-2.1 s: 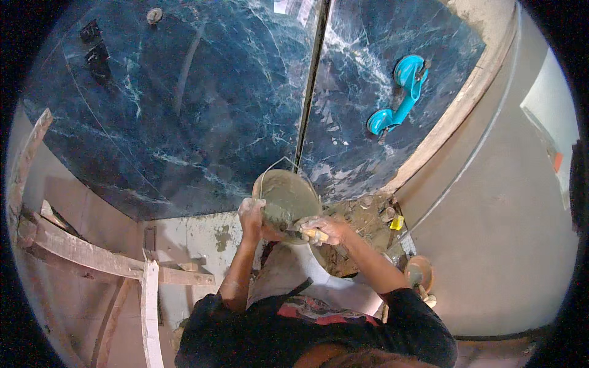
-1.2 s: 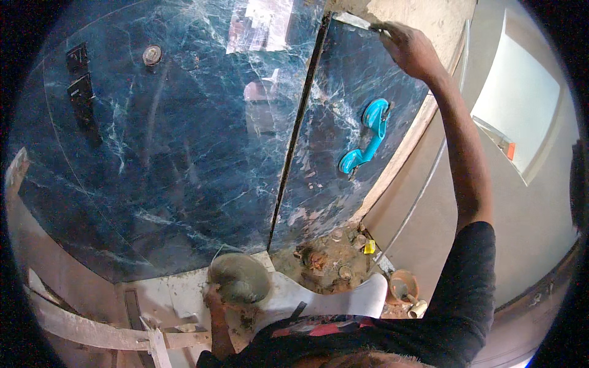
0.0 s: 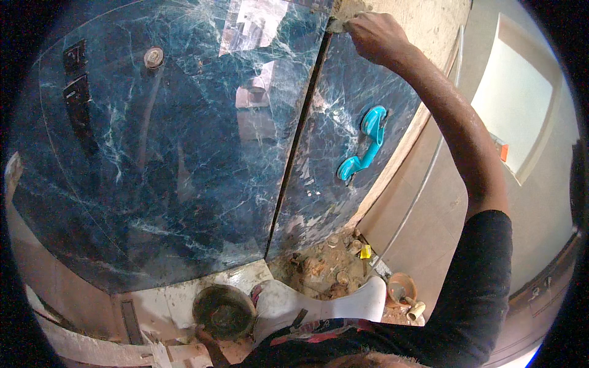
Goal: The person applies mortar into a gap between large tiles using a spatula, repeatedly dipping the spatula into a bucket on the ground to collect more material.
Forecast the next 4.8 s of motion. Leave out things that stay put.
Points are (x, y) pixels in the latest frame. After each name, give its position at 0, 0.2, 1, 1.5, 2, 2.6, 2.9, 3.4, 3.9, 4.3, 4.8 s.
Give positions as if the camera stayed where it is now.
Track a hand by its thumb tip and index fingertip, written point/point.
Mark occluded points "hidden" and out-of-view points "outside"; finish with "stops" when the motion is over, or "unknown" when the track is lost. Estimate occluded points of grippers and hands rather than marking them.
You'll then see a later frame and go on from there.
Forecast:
metal spatula with wooden handle: (341, 26) (336, 27) (360, 28) (346, 39) (347, 44) (359, 21) (349, 18) (334, 36) (332, 48) (337, 32) (325, 43)
right hand: (361, 31)/(356, 30) (356, 33)/(355, 34) (383, 38)/(372, 31) (363, 52)/(354, 41) (365, 56)/(356, 45) (376, 31)/(368, 24) (373, 27)/(360, 20) (359, 38)/(351, 36) (353, 53)/(351, 51) (360, 38)/(354, 34) (343, 47)/(342, 46)

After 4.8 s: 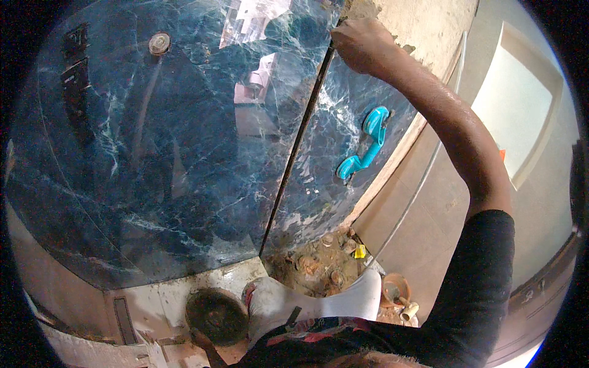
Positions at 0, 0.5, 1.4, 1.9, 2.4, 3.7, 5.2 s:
metal spatula with wooden handle: (333, 40) (349, 17) (339, 106) (331, 157) (306, 249) (276, 292) (351, 55)
mortar bucket with wire handle: (217, 316) (215, 317) (213, 314) (212, 307) (229, 286) (274, 278) (219, 302)
left hand: (197, 324)/(194, 324) (194, 316)/(191, 316) (192, 322)/(188, 322) (189, 312)/(185, 310) (200, 287)/(192, 281) (255, 270)/(248, 263) (196, 314)/(197, 311)
right hand: (351, 46)/(350, 45) (369, 26)/(370, 28) (331, 64)/(338, 63) (349, 172)/(343, 162) (302, 251)/(300, 246) (270, 293)/(270, 287) (363, 72)/(359, 60)

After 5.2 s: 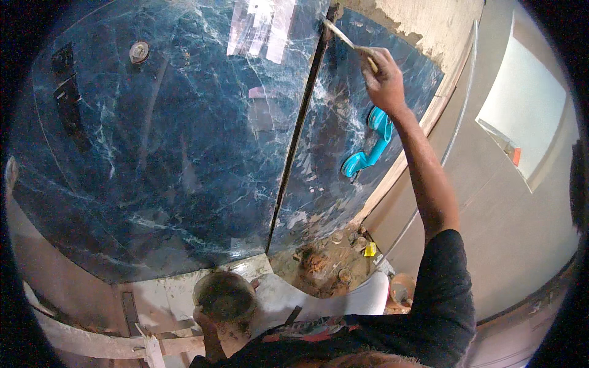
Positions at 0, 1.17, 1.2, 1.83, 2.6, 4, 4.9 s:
metal spatula with wooden handle: (351, 43) (339, 45) (339, 45) (335, 52) (343, 43) (337, 50) (357, 11)
mortar bucket with wire handle: (225, 296) (226, 296) (226, 296) (224, 305) stops
left hand: (202, 307)/(203, 304) (200, 308)/(201, 307) (201, 307)/(202, 306) (198, 315)/(197, 313) stops
right hand: (365, 62)/(360, 49) (361, 53)/(352, 49) (364, 52)/(354, 47) (357, 60)/(353, 57) (374, 55)/(366, 51) (362, 55)/(352, 52) (378, 16)/(371, 12)

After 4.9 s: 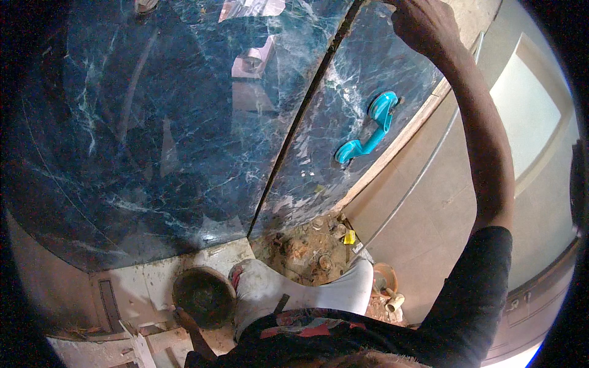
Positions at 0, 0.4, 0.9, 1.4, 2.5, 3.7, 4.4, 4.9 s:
metal spatula with wooden handle: (387, 3) (361, 12) (340, 47) (341, 65) (351, 68) (365, 50) (342, 57) (344, 136)
left hand: (180, 307)/(177, 306) (178, 307)/(175, 306) (178, 307)/(175, 306) (179, 308)/(177, 306) (175, 300)/(170, 300) (175, 219)/(159, 210) (231, 100)/(226, 74) (313, 41)/(326, 14)
right hand: (408, 12)/(399, 7) (392, 24)/(390, 25) (361, 55)/(361, 53) (364, 77)/(363, 73) (360, 90)/(358, 78) (370, 68)/(364, 58) (355, 74)/(348, 65) (356, 152)/(349, 146)

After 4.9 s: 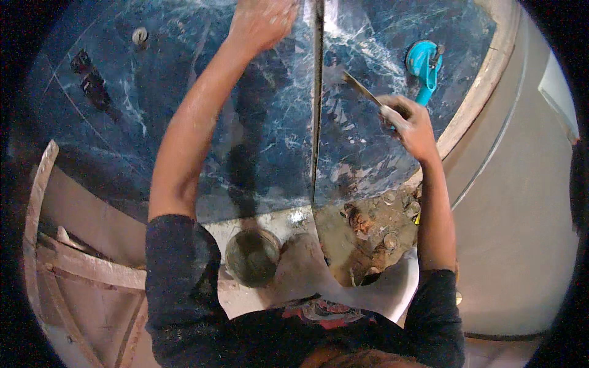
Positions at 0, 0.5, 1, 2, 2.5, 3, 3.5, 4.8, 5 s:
metal spatula with wooden handle: (370, 95) (387, 145) (376, 170) (294, 228) (269, 252) hidden hidden (358, 41) (355, 34)
mortar bucket with wire handle: (254, 258) (254, 258) (254, 258) (252, 259) (261, 252) (269, 253) (269, 246) (240, 257) (240, 257)
left hand: (299, 5)/outside outside (312, 23)/outside (228, 260)/(216, 258) (237, 254)/(230, 253) (258, 251)/(250, 245) (253, 249)/(249, 242) (247, 136)/(218, 126) (262, 130)/(221, 124)
right hand: (385, 112)/(379, 106) (398, 158)/(394, 154) (385, 181)/(381, 177) (307, 228)/(304, 226) (273, 252)/(277, 249) (274, 258)/(269, 254) (280, 258)/(276, 254) (381, 55)/(372, 51) (377, 41)/(367, 42)

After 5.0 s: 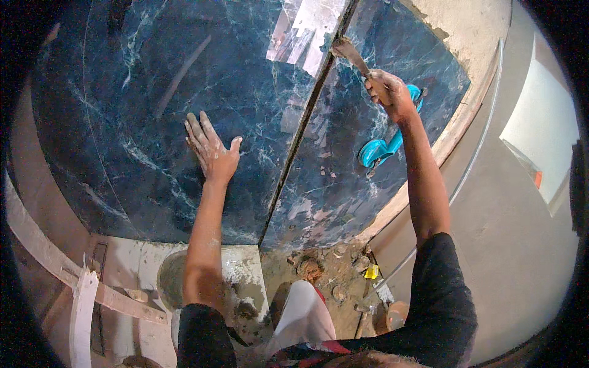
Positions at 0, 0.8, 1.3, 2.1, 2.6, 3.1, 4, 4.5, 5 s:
metal spatula with wooden handle: (359, 64) (358, 61) (347, 50) (354, 42) (368, 72) (359, 61) (345, 44) (345, 43) (343, 58)
right hand: (377, 74)/(366, 74) (372, 63)/(369, 63) (365, 57)/(367, 55) (374, 47)/(376, 46) (385, 89)/(383, 79) (375, 74)/(372, 65) (362, 40)/(366, 39) (362, 44)/(367, 42) (358, 62)/(361, 58)

